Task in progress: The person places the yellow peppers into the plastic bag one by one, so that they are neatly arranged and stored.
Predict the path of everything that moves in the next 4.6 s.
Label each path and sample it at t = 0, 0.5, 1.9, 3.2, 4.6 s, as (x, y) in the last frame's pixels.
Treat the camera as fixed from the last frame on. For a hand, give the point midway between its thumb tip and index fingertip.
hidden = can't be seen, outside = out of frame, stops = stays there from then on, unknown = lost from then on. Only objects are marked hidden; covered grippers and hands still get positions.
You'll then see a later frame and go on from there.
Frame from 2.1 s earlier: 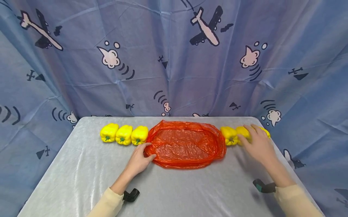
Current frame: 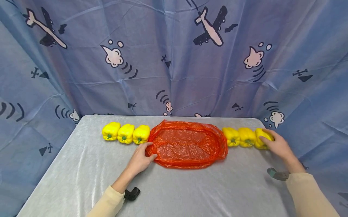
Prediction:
yellow bell pepper: (264, 139) (266, 137) (246, 126) (206, 126) (174, 129)
right hand: (268, 132) (271, 130) (249, 120) (208, 121) (176, 123)

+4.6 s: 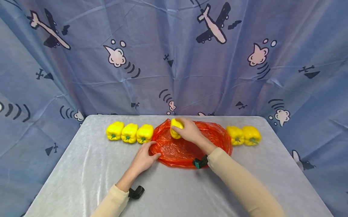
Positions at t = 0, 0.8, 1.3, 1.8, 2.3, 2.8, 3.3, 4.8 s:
yellow bell pepper: (177, 128) (168, 131) stops
right hand: (179, 122) (172, 125) (176, 125) (184, 122) (197, 121) (215, 121) (234, 120) (253, 127)

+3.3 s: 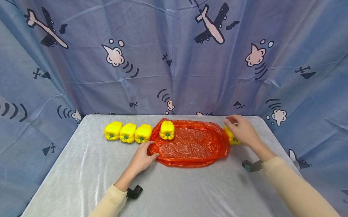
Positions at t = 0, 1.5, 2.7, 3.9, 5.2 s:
yellow bell pepper: hidden (248, 136) (251, 132) (236, 122) (198, 124)
right hand: (231, 120) (251, 127) (255, 125) (240, 116) (202, 118)

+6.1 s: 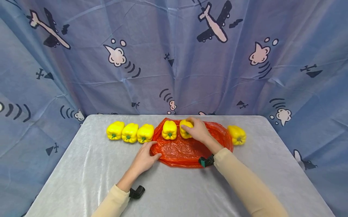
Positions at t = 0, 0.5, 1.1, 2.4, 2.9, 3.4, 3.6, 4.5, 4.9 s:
right hand: (190, 122) (187, 123) (189, 123) (215, 119) (229, 118) (240, 120) (242, 121) (240, 128) (240, 128)

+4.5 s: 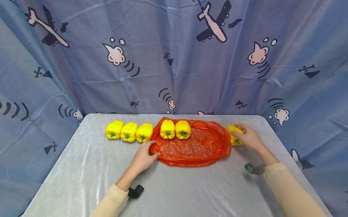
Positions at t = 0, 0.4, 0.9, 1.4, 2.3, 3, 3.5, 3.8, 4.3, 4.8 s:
yellow bell pepper: (235, 135) (236, 136) (238, 132) (235, 128) (225, 122) (211, 121) (204, 125) (200, 128) stops
right hand: (238, 127) (238, 128) (241, 123) (239, 119) (229, 113) (214, 114) (207, 117) (203, 120) (200, 122) (205, 121)

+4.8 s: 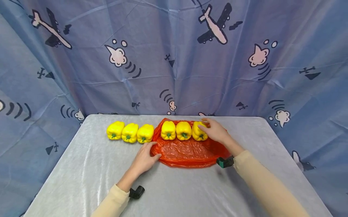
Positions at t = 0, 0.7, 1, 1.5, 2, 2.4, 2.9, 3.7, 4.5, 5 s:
left hand: (165, 148) (164, 148) (165, 148) (164, 147) (164, 147) (164, 146) (160, 141) (133, 121) (124, 119) (124, 123)
right hand: (206, 122) (219, 126) (225, 130) (228, 136) (227, 139) (225, 140) stops

